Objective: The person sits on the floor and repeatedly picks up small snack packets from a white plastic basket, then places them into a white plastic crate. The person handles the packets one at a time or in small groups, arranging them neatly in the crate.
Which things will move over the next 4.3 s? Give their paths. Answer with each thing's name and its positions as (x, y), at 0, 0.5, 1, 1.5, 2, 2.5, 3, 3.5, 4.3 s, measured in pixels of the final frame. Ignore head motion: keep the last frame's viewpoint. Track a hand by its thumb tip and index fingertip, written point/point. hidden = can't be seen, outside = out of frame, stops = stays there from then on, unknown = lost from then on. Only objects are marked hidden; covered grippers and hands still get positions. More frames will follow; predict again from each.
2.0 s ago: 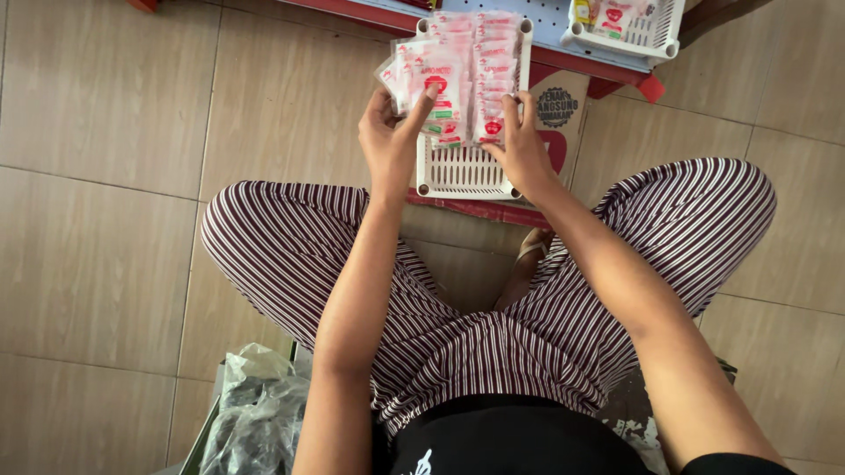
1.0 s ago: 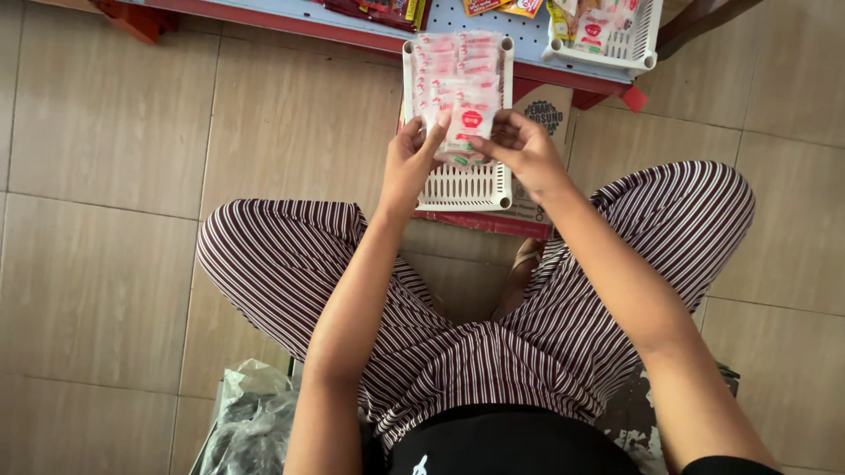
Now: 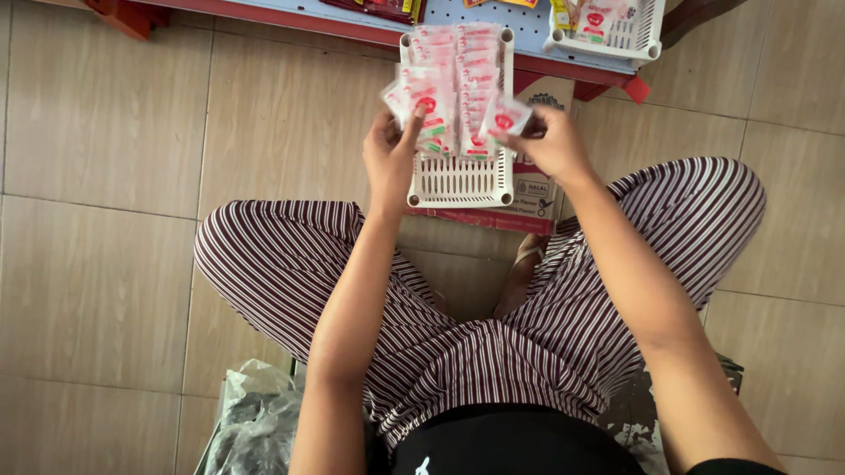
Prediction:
bunch of white and red sachets: (419, 106) (418, 105) (415, 105) (416, 104) (432, 111) (442, 113) (365, 79) (366, 80) (384, 84)
white and red sachet: (506, 119) (481, 146) (478, 147) (475, 146) (476, 153) (476, 153) hidden hidden hidden
white and red sachet: hidden hidden hidden hidden hidden (468, 117) (473, 126) (474, 142) (476, 143)
left hand: (420, 110)/(416, 109) (418, 110)/(414, 106) (416, 110)/(412, 107) (417, 110)/(413, 106) (434, 116)/(429, 107) (445, 126)/(444, 114) (368, 93)/(366, 86) (368, 94)/(365, 84) (386, 97)/(382, 88)
right hand: (498, 138)/(509, 124) (484, 163)/(500, 127) (482, 162)/(495, 117) (480, 168)/(479, 138) (490, 114)/(484, 107) (483, 135)/(493, 117) (475, 145)/(490, 116) (446, 164)/(454, 131) (454, 139)/(458, 135)

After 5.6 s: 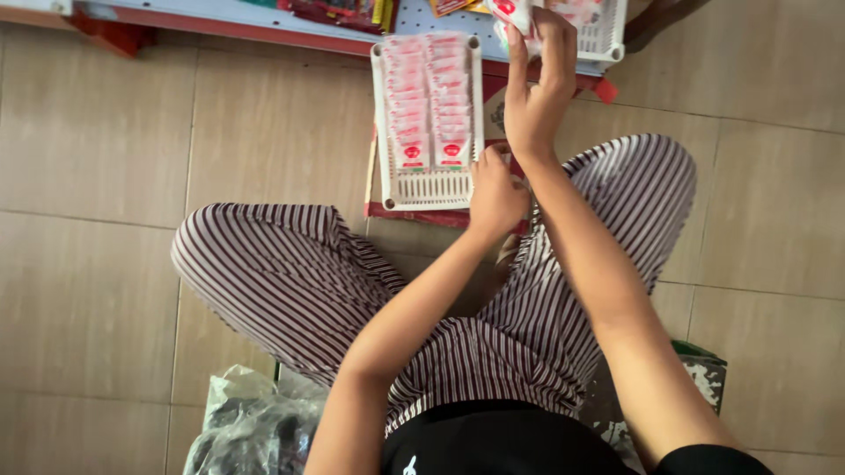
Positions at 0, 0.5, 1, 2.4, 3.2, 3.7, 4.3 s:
bunch of white and red sachets: (512, 13) (577, 1) (555, 23) (541, 46) (448, 100) (439, 127) (368, 94)
white and red sachet: hidden hidden hidden hidden hidden (452, 108) (458, 156)
left hand: (513, 183)/(502, 150) (604, 238)/(581, 169) (681, 303)/(718, 238) (674, 305)/(717, 266) (378, 115)/(380, 101) (435, 146)/(421, 120) (374, 120)/(355, 108)
right hand: (516, 36)/(528, 17) (579, 22)/(597, 6) (552, 35)/(568, 18) (537, 45)/(553, 22) (461, 121)/(459, 97) (458, 120)/(461, 108) (467, 161)/(476, 147)

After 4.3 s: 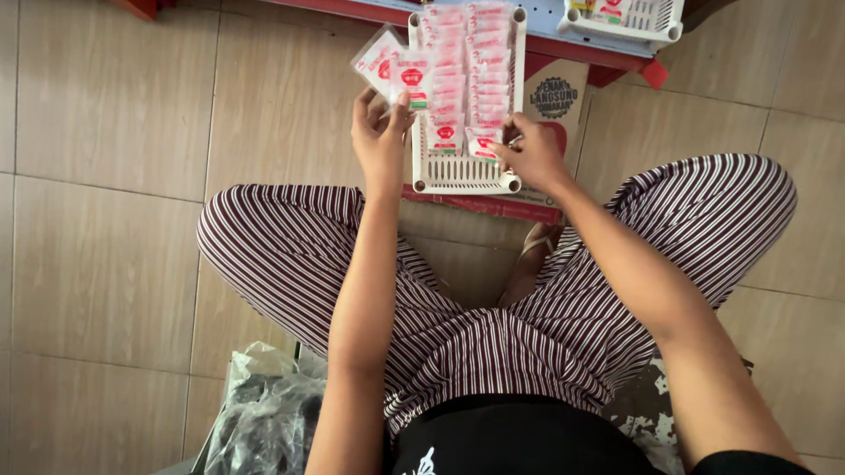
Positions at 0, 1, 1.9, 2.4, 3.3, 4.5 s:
bunch of white and red sachets: (397, 71) (407, 74) (453, 82) (438, 76) (378, 59) (398, 70)
white and red sachet: hidden hidden (488, 97) (473, 108) (444, 142) (446, 138)
left hand: (402, 99)/(382, 85) (413, 99)/(394, 85) (464, 119)/(448, 96) (439, 93)/(432, 82) (386, 79)/(388, 77) (401, 84)/(403, 85)
right hand: (493, 146)/(502, 132) (480, 160)/(482, 135) (484, 117)/(483, 103) (482, 125)/(484, 116) (447, 160)/(467, 111) (451, 150)/(459, 118)

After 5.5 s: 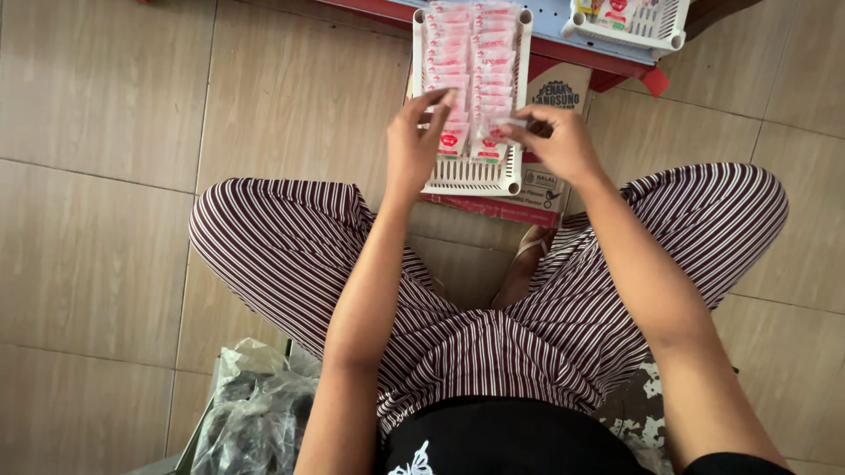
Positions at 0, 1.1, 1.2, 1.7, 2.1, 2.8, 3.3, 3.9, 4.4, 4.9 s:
bunch of white and red sachets: (491, 135) (487, 149) (487, 149) (491, 152) (491, 152) (491, 152) (491, 152) (491, 152) (491, 152) hidden
bunch of white and red sachets: hidden hidden hidden outside outside outside (524, 82) (478, 109) (403, 71) (390, 71)
white and red sachet: hidden hidden hidden hidden hidden hidden hidden (520, 98) (523, 103) (461, 147)
left hand: (450, 101)/(448, 88) (444, 101)/(444, 96) (445, 102)/(444, 98) (450, 103)/(450, 89) (473, 93)/(460, 60) (472, 82)/(468, 57) (472, 91)/(466, 61) (468, 115)/(470, 101) (403, 91)/(392, 73) (392, 84)/(383, 74)
right hand: (505, 133)/(506, 126) (480, 173)/(487, 147) (479, 174)/(489, 150) (548, 71)/(560, 64) (536, 11)/outside outside (540, 51)/(524, 50) (501, 122)/(506, 90) (515, 109)/(517, 100) (455, 161)/(470, 123)

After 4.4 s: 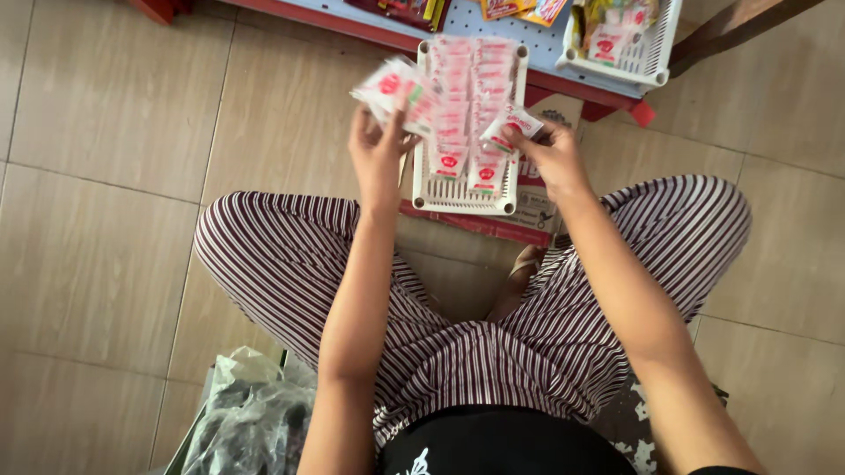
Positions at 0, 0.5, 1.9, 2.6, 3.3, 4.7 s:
bunch of white and red sachets: (397, 95) (385, 95) (396, 99) (472, 139) (456, 125) (406, 98)
white and red sachet: (511, 128) (452, 167) (448, 174) stops
white and red sachet: hidden hidden hidden (484, 119) (504, 113) (487, 127)
left hand: (398, 113)/(387, 96) (387, 107)/(379, 97) (401, 111)/(391, 102) (479, 158)/(468, 128) (468, 140)/(449, 114) (411, 117)/(383, 90)
right hand: (504, 133)/(506, 125) (446, 181)/(461, 145) (482, 195)/(486, 163) (501, 135)/(504, 126) (507, 139)/(512, 113) (509, 128)/(507, 121)

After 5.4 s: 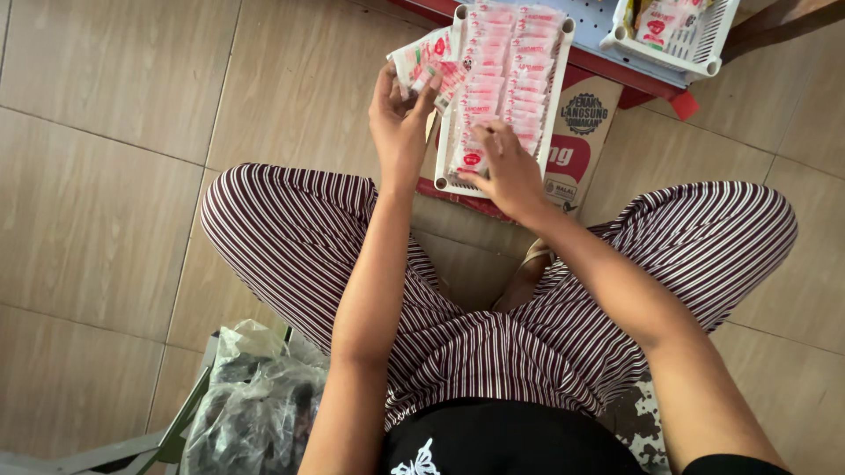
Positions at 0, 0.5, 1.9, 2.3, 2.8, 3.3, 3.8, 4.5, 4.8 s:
bunch of white and red sachets: (425, 63) (427, 68) (429, 71) (459, 79) (478, 88) (482, 88) (485, 105) (480, 86) (479, 90)
white and red sachet: hidden hidden hidden hidden (536, 98) (524, 102) (532, 121) (519, 111) (514, 114)
left hand: (436, 81)/(416, 62) (438, 84)/(422, 69) (439, 86)/(421, 69) (465, 98)/(450, 73) (486, 112)/(467, 78) (491, 116)/(477, 83) (497, 119)/(491, 101) (487, 113)/(476, 84) (488, 113)/(479, 86)
right hand: (466, 179)/(479, 130) (468, 171)/(478, 120) (464, 157)/(497, 89) (526, 112)/(526, 89) (555, 106)/(556, 106) (532, 122)/(532, 108) (543, 132)/(543, 97) (547, 111)/(532, 112) (543, 117)/(523, 113)

